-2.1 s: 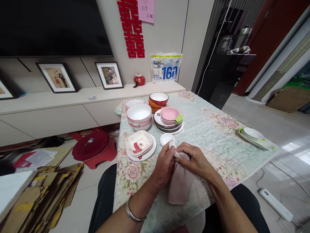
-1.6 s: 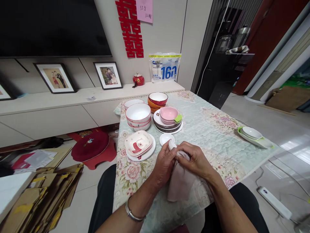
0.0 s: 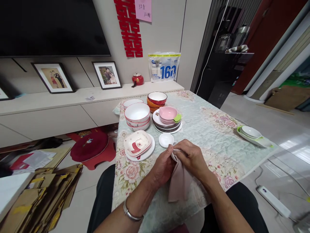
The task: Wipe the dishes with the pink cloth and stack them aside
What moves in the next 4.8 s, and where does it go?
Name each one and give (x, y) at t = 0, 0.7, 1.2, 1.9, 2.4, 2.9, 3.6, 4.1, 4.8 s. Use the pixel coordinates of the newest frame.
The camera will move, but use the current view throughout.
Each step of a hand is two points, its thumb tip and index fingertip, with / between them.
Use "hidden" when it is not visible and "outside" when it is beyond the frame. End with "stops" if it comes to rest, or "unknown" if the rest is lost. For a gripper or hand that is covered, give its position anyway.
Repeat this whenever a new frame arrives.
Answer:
pink cloth: (179, 179) (178, 177) (178, 178) (184, 179) (183, 178) (182, 177) (182, 176) (182, 178) (181, 169)
small white dish: (173, 154) (175, 155) (174, 151) (180, 156) (179, 153) (177, 152) (177, 152) (175, 152) (169, 148)
left hand: (173, 144)/(182, 149) (174, 146)/(179, 149) (176, 146)/(184, 149) (179, 151)/(185, 153) (179, 151)/(185, 149) (179, 151)/(183, 155) (180, 153)/(183, 157) (179, 151)/(181, 153) (163, 140)/(177, 143)
right hand: (176, 150)/(172, 151) (179, 151)/(178, 155) (179, 147)/(172, 144) (182, 145)/(178, 145) (181, 145)/(178, 145) (181, 145)/(177, 145) (181, 145)/(179, 146) (181, 146)/(177, 146) (187, 141)/(184, 136)

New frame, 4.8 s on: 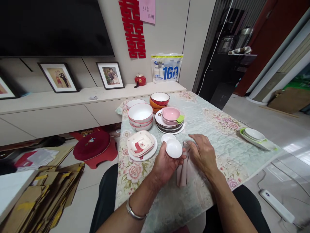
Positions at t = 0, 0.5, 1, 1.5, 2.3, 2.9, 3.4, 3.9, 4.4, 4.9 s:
pink cloth: (184, 170) (185, 174) (185, 174) (185, 174) (185, 174) (185, 174) (185, 174) (187, 165) (178, 150) (185, 170)
small white dish: (174, 149) (180, 146) (246, 131) (254, 131) stops
small white dish: (168, 138) (168, 138) (168, 138) (168, 138) (168, 138) (171, 141) (176, 153) stops
left hand: (166, 140)/(180, 144) (169, 142)/(181, 143) (182, 152)/(187, 153) (184, 154)/(187, 154) (186, 158)/(186, 155) (187, 159)/(186, 157) (168, 141)/(183, 145) (168, 142)/(180, 145) (169, 142)/(179, 141) (174, 145)/(176, 140)
right hand: (190, 142)/(187, 137) (180, 154)/(180, 158) (246, 136)/(243, 137) (256, 135)/(254, 137) (181, 138)/(180, 141) (177, 138)/(178, 142) (179, 142)/(181, 149) (188, 146)/(184, 143) (178, 143)/(175, 140) (176, 150)/(176, 155)

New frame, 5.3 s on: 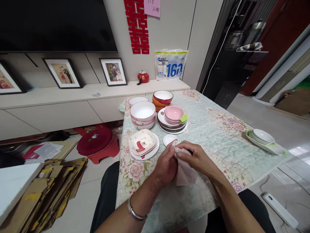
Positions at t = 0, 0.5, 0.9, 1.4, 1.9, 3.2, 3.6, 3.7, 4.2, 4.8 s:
pink cloth: (185, 172) (188, 168) (187, 170) (186, 170) (184, 169) (181, 173) (185, 178) (182, 174) (182, 174) (184, 178)
left hand: (176, 145)/(179, 140) (181, 148)/(180, 139) (175, 144)/(182, 144) (175, 143)/(183, 145) (173, 143)/(182, 143) (172, 143)/(184, 148) (172, 145)/(183, 149) (170, 144)/(184, 149) (171, 144)/(183, 149) (171, 143)/(181, 146)
right hand: (176, 154)/(173, 151) (178, 154)/(177, 151) (180, 160)/(179, 158) (180, 162)/(178, 158) (179, 162)/(176, 158) (177, 150)/(174, 151) (176, 154)/(174, 154) (178, 149)/(175, 150) (177, 151)/(173, 151) (176, 161)/(173, 160)

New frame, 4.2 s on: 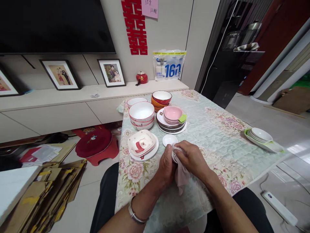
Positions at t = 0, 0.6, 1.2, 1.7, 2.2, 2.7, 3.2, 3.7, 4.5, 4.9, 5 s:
pink cloth: (182, 174) (183, 178) (191, 163) (183, 171) (183, 171) (184, 171) (190, 166) (182, 171) (186, 166) stops
small white dish: (174, 155) (173, 150) (180, 150) (173, 149) (174, 152) (175, 153) (181, 148) (174, 151) (177, 147) stops
left hand: (170, 144)/(182, 149) (170, 143)/(180, 146) (182, 150)/(182, 146) (184, 154)/(184, 149) stops
right hand: (176, 151)/(173, 151) (175, 161)/(172, 160) (187, 144)/(187, 142) (177, 148)/(173, 148) (177, 148)/(174, 148) (177, 147)/(176, 148) (186, 139)/(182, 140) (178, 147)/(172, 143) (183, 141)/(178, 137) (183, 142)/(177, 137) (185, 139)/(180, 136)

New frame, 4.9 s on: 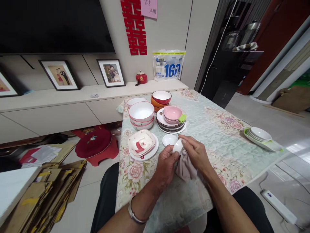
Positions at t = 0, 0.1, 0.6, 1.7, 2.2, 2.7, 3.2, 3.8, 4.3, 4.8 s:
left hand: (183, 152)/(181, 149) (183, 152)/(182, 149) (182, 151)/(183, 149) (181, 150)/(181, 149) (179, 149)/(177, 150) (180, 150)/(176, 152) (181, 151)/(180, 149) (180, 151)/(177, 152) stops
right hand: (182, 141)/(177, 137) (185, 138)/(180, 136) (177, 149)/(170, 143) (179, 147)/(175, 147) (180, 147)/(178, 147) (183, 144)/(181, 144) (183, 143)/(181, 143) (179, 146)/(178, 147) stops

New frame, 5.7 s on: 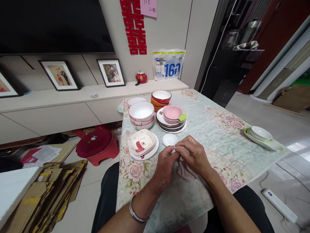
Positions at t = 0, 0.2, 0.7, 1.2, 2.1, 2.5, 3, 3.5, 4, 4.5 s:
left hand: (184, 151)/(183, 150) (182, 150)/(181, 149) (179, 150)/(178, 150) (179, 149)/(177, 148) (183, 151)/(179, 152) (182, 152)/(178, 151) (182, 151)/(179, 150) (182, 152)/(179, 152) (180, 149)/(180, 147) (181, 150)/(181, 148)

